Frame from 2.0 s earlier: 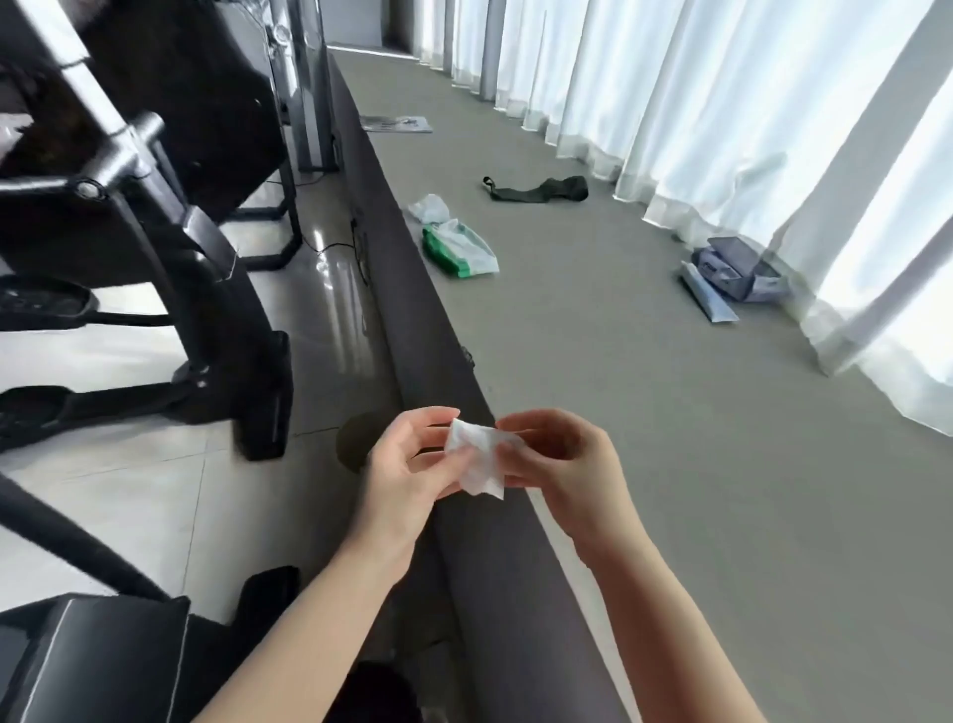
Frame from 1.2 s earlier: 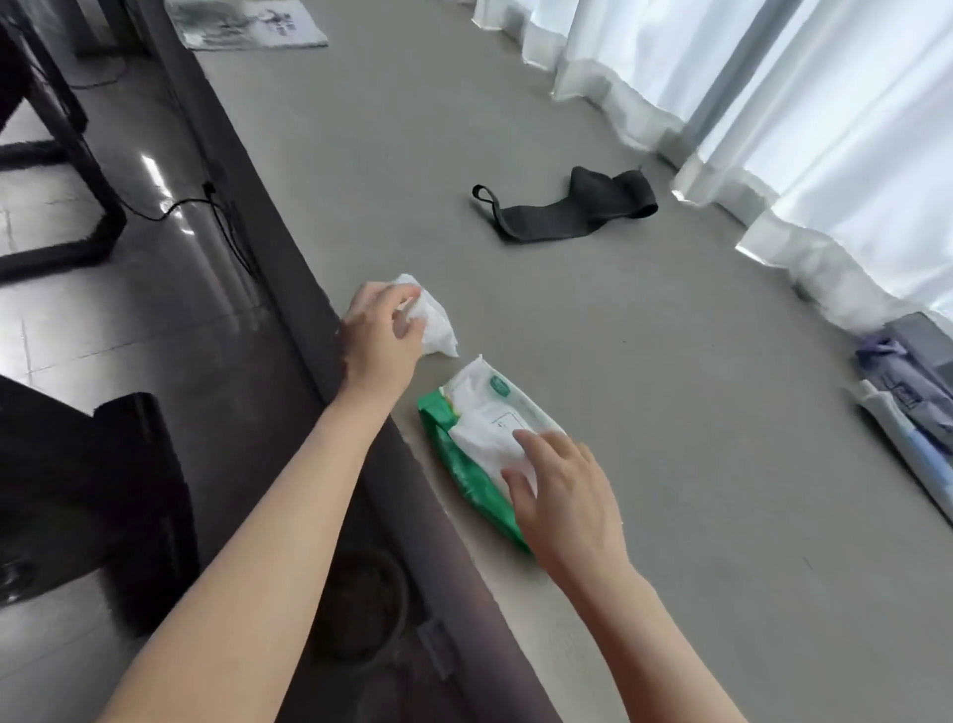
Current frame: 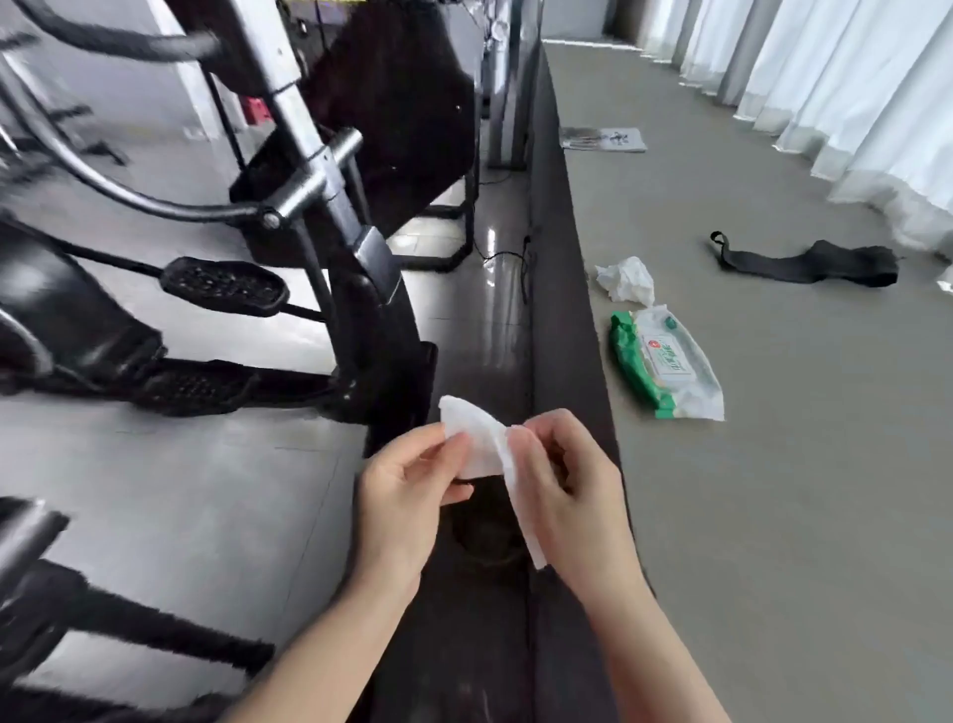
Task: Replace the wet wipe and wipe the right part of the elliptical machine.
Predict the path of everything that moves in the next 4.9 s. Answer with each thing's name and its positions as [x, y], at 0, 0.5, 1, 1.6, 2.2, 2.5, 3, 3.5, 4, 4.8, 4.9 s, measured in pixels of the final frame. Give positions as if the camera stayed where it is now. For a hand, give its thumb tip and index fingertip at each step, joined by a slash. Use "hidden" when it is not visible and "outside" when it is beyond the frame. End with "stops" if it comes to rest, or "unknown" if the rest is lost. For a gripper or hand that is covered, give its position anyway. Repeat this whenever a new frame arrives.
folded white wet wipe: [491, 450] outside hidden hidden hidden hidden hidden hidden hidden hidden hidden
left hand: [464, 435]/[467, 422] outside unknown
right hand: [515, 438]/[519, 467] outside unknown

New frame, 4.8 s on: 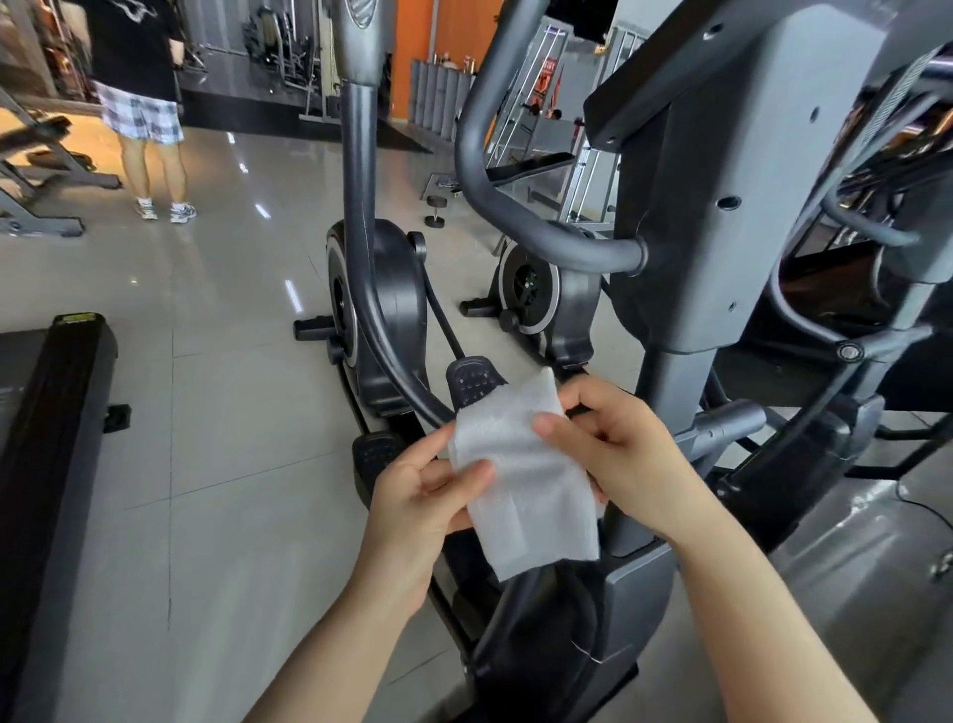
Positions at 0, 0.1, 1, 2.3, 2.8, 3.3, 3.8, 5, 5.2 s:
folded white wet wipe: [524, 477] [512, 479] [565, 513] [427, 411] [412, 403] [495, 458] [393, 367] [417, 397] [368, 316]
left hand: [496, 470]/[477, 414] [488, 477]/[474, 429] [550, 532]/[556, 504] [351, 326]/[360, 310] [328, 317]/[359, 308] [343, 333]/[364, 306] [346, 340]/[364, 306] [346, 327]/[365, 307] [325, 279]/[344, 274]
right hand: [531, 419]/[552, 432] [539, 456]/[543, 456] [589, 490]/[576, 482] [430, 439]/[454, 394] [410, 400]/[444, 392] [496, 461]/[517, 458] [390, 369]/[418, 353] [416, 401]/[440, 386] [366, 303]/[400, 302]

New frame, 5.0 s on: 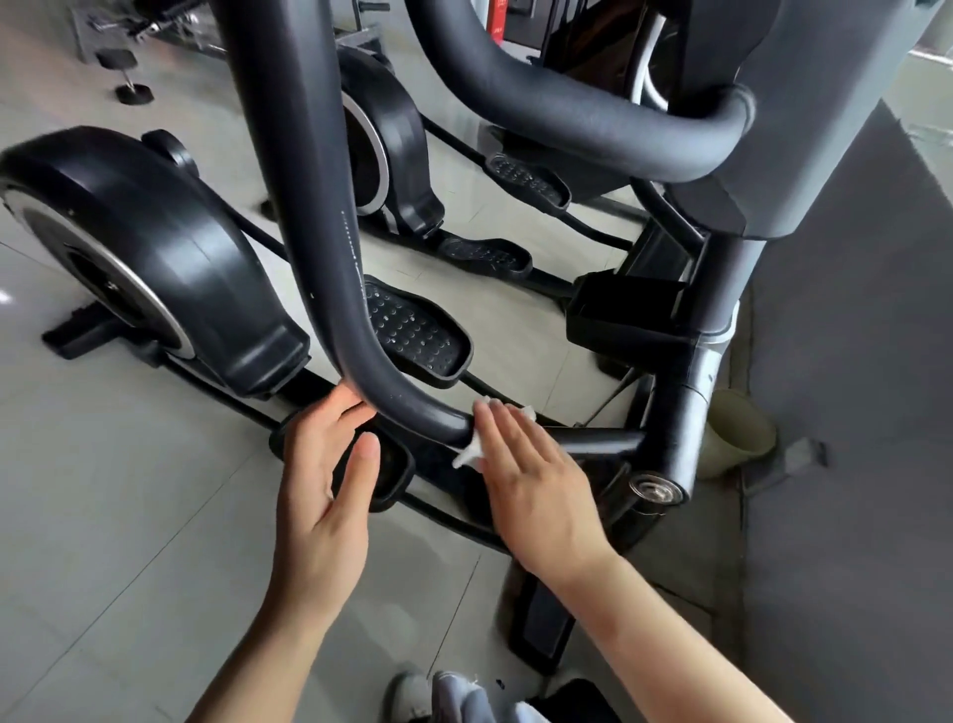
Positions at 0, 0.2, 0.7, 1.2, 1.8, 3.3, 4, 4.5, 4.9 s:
folded white wet wipe: [476, 440] [376, 390] [369, 396] outside [256, 9] hidden hidden hidden hidden
left hand: [371, 438]/[363, 379] [288, 389]/[308, 354] [240, 311]/[272, 272] [33, 292]/[125, 219] [85, 327]/[170, 276] unknown
right hand: [487, 450]/[490, 405] [374, 379]/[396, 332] [369, 407]/[382, 339] [233, 22]/outside [266, 79]/outside unknown

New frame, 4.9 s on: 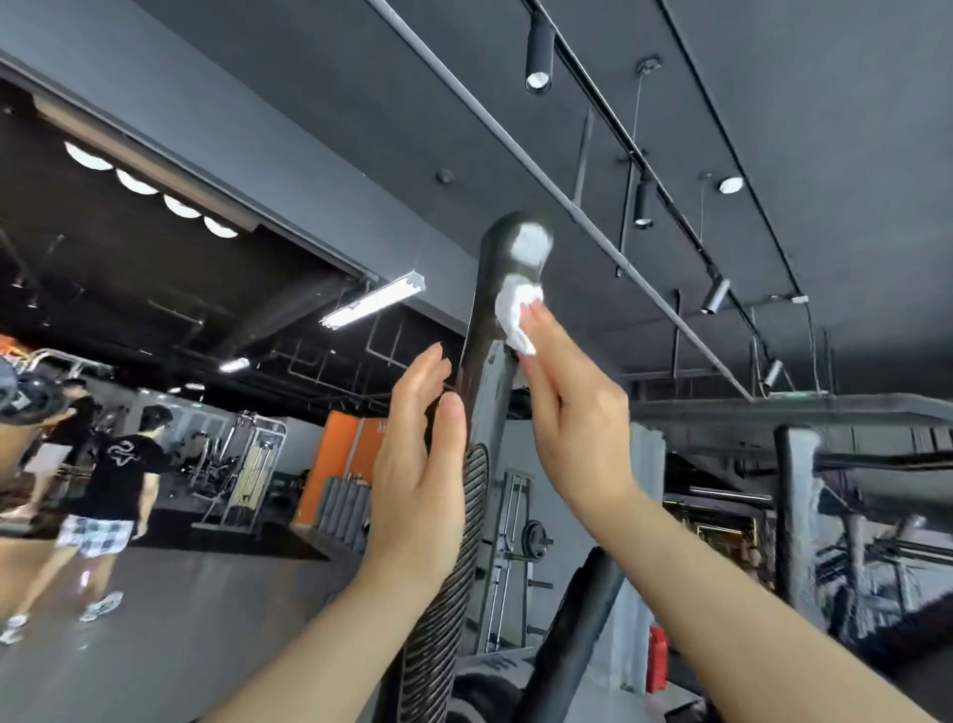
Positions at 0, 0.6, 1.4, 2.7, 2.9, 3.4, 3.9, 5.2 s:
folded white wet wipe: [517, 312] [510, 314] [463, 482] outside outside [519, 371] [536, 293] outside
left hand: [455, 392]/[450, 339] [441, 391]/[459, 360] [391, 485]/[445, 465] outside/[423, 679] [432, 660]/[422, 575] [512, 371]/[537, 375] [504, 345]/[553, 346] outside/[329, 691]
right hand: [529, 355]/[521, 311] [508, 355]/[514, 300] [466, 550]/[456, 487] outside outside [552, 375]/[550, 338] [542, 319]/[522, 288] outside

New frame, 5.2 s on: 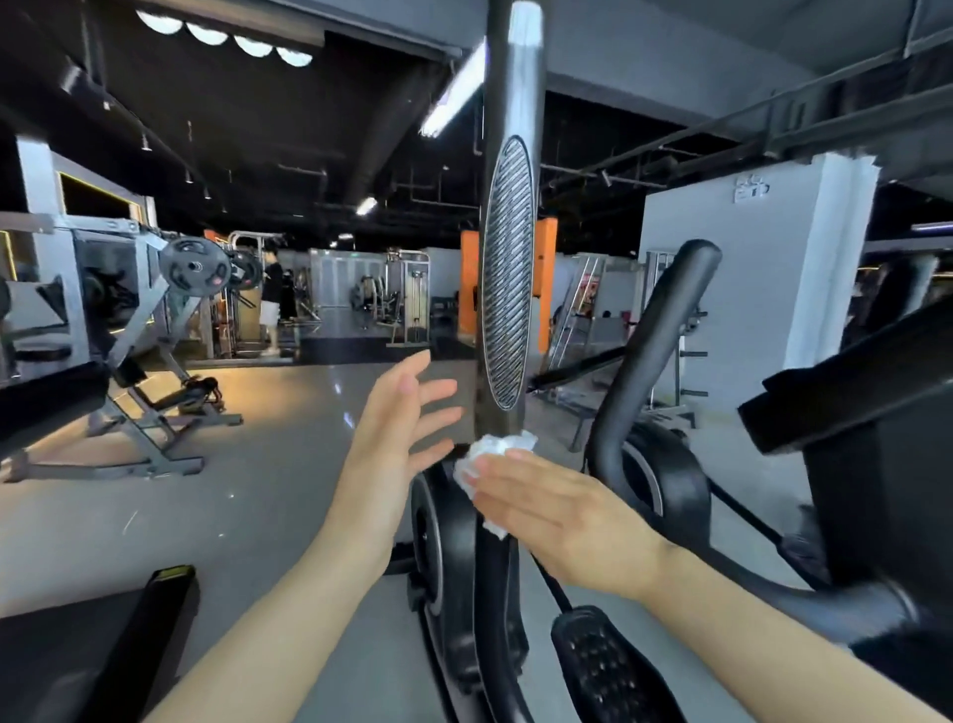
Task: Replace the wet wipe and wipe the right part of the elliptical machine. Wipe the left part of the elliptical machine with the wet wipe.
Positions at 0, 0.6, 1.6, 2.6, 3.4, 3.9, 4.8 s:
folded white wet wipe: [491, 467] [468, 607] outside outside outside [385, 663] [531, 507]
left hand: [406, 373]/[434, 349] [384, 541]/[412, 513] outside outside outside [388, 624]/[406, 649] [528, 500]/[546, 493]
right hand: [515, 491]/[479, 477] [487, 642]/[459, 621] outside outside outside [390, 647]/[388, 684] [528, 498]/[534, 505]

